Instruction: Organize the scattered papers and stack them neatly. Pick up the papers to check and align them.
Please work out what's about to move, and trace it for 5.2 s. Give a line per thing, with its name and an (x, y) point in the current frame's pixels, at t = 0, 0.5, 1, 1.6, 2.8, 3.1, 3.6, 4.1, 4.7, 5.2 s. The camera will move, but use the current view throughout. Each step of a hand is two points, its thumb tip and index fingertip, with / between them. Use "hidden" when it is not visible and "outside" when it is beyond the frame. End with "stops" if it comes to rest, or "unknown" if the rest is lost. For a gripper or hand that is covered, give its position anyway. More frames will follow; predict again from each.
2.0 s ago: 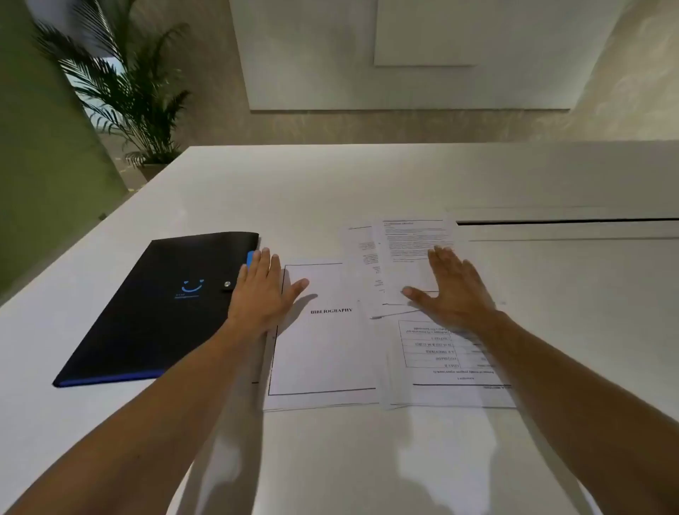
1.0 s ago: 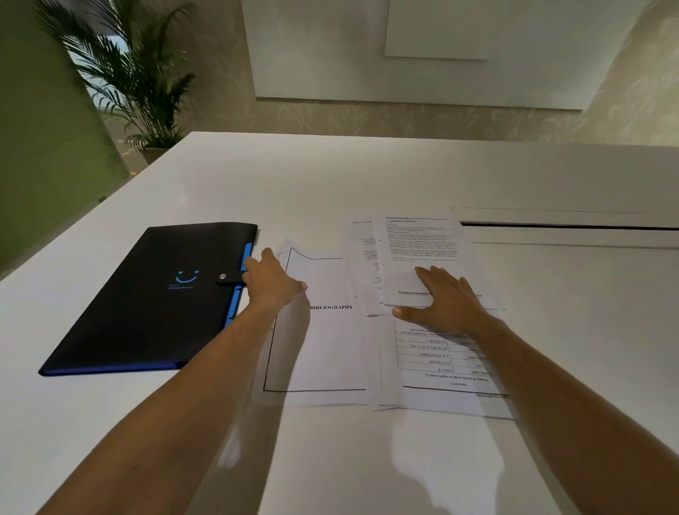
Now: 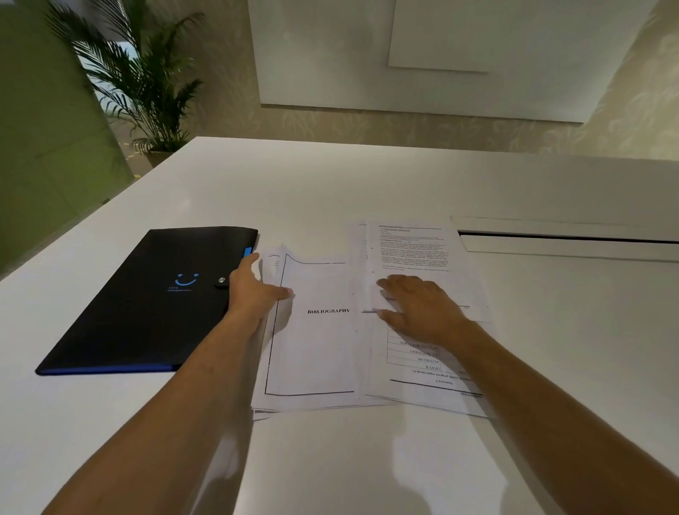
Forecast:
stack of white printed papers: (369, 321) (367, 317) (362, 318) (361, 317) (342, 311) (333, 316) (339, 319) (349, 320) (358, 256) (367, 225)
left hand: (294, 290)/(257, 254) (289, 281)/(248, 253) (282, 289)/(275, 260) (278, 287)/(278, 270) (284, 267)/(282, 271) (294, 292)/(269, 260) (294, 285)/(282, 263) (322, 297)/(315, 273) (326, 245)/(302, 212) (333, 202)/(295, 156)
right hand: (378, 310)/(382, 284) (379, 308)/(361, 277) (367, 303)/(375, 300) (362, 297)/(363, 269) (293, 369)/(282, 343) (292, 323)/(304, 297) (442, 295)/(475, 299) (396, 297)/(405, 278) (403, 250)/(403, 234) (412, 220)/(449, 176)

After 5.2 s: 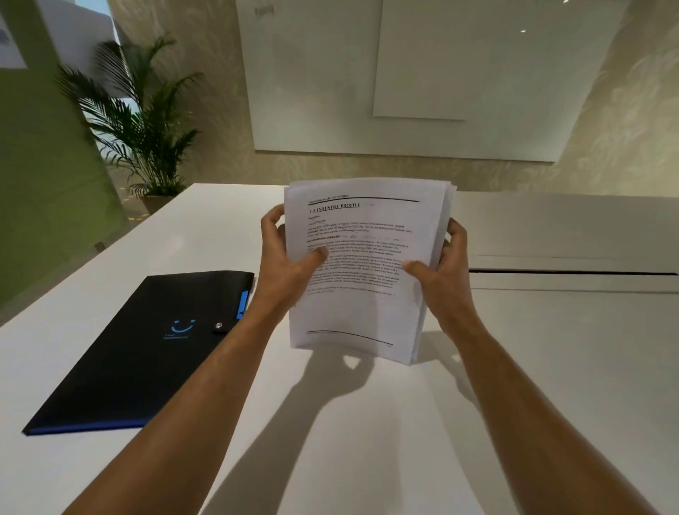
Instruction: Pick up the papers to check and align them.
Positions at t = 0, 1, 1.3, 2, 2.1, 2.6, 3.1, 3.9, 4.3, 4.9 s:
stack of white printed papers: (361, 271) (359, 262) (361, 271) (361, 270) (360, 271) (368, 254) (361, 262) (368, 272) (374, 292) (365, 288)
left hand: (328, 249)/(292, 209) (311, 254)/(312, 238) (318, 273)/(307, 252) (315, 272)/(316, 254) (319, 271)/(317, 254) (329, 259)/(321, 245) (336, 287)/(322, 269) (290, 251)/(281, 236) (303, 299)/(291, 281) (295, 292)/(285, 276)
right hand: (403, 265)/(434, 223) (403, 271)/(414, 245) (397, 291)/(412, 261) (398, 292)/(412, 267) (401, 293)/(411, 268) (408, 299)/(443, 278) (413, 309)/(421, 287) (429, 271)/(438, 251) (423, 308)/(435, 285) (425, 305)/(436, 278)

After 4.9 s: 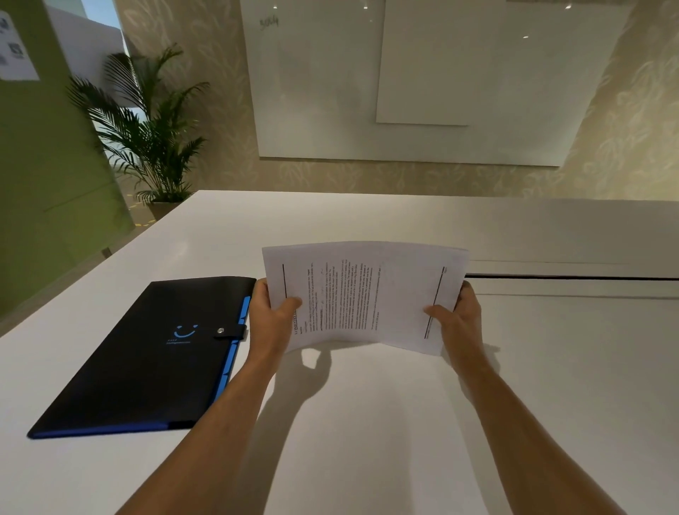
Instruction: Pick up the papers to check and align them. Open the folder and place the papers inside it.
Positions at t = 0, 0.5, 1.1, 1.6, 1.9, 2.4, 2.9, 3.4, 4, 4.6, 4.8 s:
stack of white printed papers: (365, 294) (366, 293) (383, 245) (348, 247) (367, 259) (367, 275) (377, 312) (380, 340) (374, 348) (383, 345) (383, 345)
black and blue smiley folder: (156, 347) (156, 347) (156, 347) (156, 347) (156, 347) (156, 347) (156, 347) (156, 347) (156, 347) (164, 351) (176, 353)
left hand: (295, 297)/(285, 281) (299, 294)/(289, 281) (299, 256)/(277, 257) (321, 251)/(309, 237) (324, 244)/(319, 230) (326, 278)/(321, 263) (335, 300)/(329, 291) (340, 332)/(335, 320) (327, 324)/(317, 315) (208, 337)/(199, 323) (222, 338)/(210, 325)
right hand: (426, 311)/(437, 283) (426, 297)/(430, 279) (438, 283)/(442, 271) (396, 307)/(419, 293) (403, 273)/(420, 243) (404, 302)/(415, 281) (420, 319)/(416, 298) (413, 341)/(414, 333) (413, 337)/(422, 328) (255, 334)/(260, 319) (243, 339)/(250, 329)

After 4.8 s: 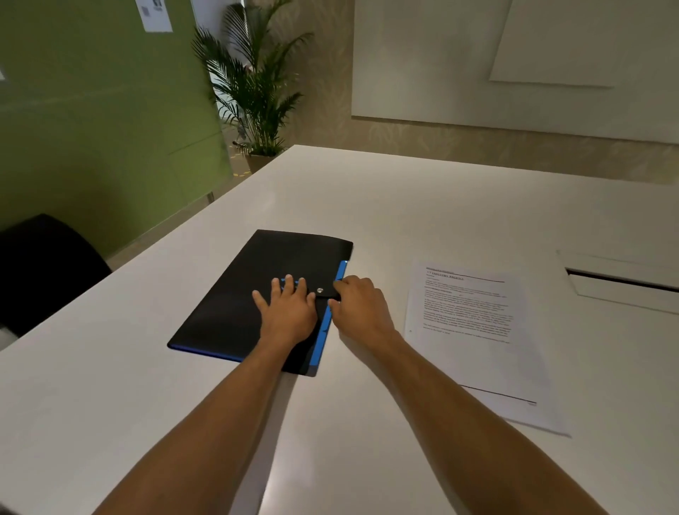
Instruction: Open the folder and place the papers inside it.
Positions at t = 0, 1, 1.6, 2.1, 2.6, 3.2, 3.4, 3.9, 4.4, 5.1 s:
black and blue smiley folder: (272, 296) (310, 297) (309, 297) (311, 296) (345, 287) (352, 286) (347, 283) (348, 285) (344, 294) (343, 294)
left hand: (309, 291)/(299, 276) (351, 295)/(337, 275) (374, 305)/(340, 278) (369, 302)/(364, 278) (391, 271)/(354, 234) (358, 260)/(380, 231) (389, 272)/(364, 261) (375, 272)/(391, 226) (411, 300)/(386, 305) (414, 325)/(388, 306)
right hand: (329, 296)/(335, 288) (352, 292)/(360, 283) (363, 270)/(373, 281) (382, 292)/(391, 278) (416, 285)/(412, 274) (423, 279)/(418, 265) (424, 270)/(419, 256) (427, 269)/(424, 259) (467, 295)/(489, 288) (507, 317)/(534, 334)

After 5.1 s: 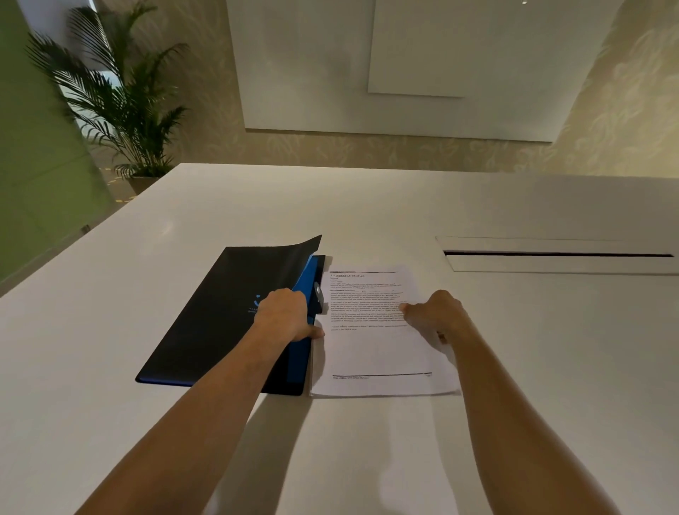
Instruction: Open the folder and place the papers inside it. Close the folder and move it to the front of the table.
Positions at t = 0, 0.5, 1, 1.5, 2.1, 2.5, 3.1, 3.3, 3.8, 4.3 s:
stack of white printed papers: (377, 326) (377, 324) (394, 264) (356, 302) (364, 375) hidden hidden hidden hidden hidden
black and blue smiley folder: (239, 316) (238, 316) (249, 315) (273, 317) (314, 319) (318, 322) (326, 323) stops
left hand: (323, 329)/(295, 317) (324, 329)/(294, 319) (302, 308)/(298, 310) (329, 296)/(323, 301) (360, 287)/(353, 290) (385, 314)/(382, 296) (372, 325)/(367, 300) (372, 324)/(370, 302) (373, 324)/(370, 302) (315, 322)/(289, 301)
right hand: (400, 303)/(423, 313) (415, 312)/(421, 302) (437, 261)/(436, 243) (378, 282)/(382, 269) (345, 307)/(352, 294) (398, 307)/(402, 295) (385, 321)/(378, 304) (383, 323)/(377, 304) (379, 324)/(377, 304) (382, 328)/(398, 330)

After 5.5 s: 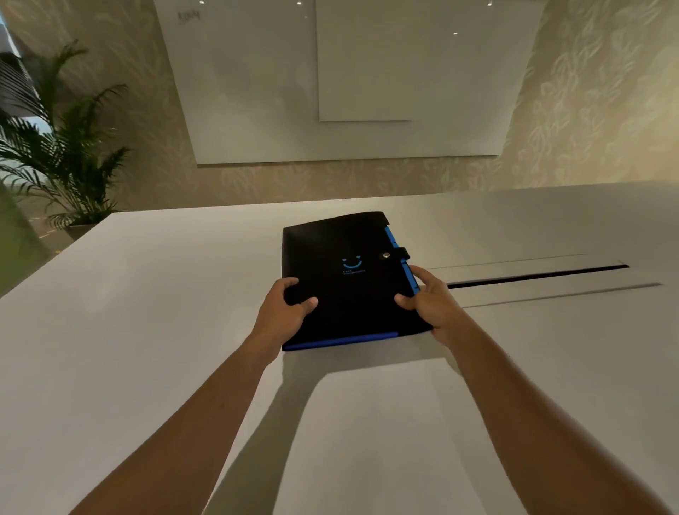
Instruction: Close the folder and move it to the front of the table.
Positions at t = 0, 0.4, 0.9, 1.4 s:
black and blue smiley folder: (345, 280) (349, 251) stops
left hand: (313, 297)/(298, 279) (323, 265)/(315, 256) (321, 258)/(315, 259) (326, 278)/(317, 264)
right hand: (395, 300)/(402, 268) (384, 264)/(394, 250) (381, 259)/(387, 263) (361, 277)/(371, 271)

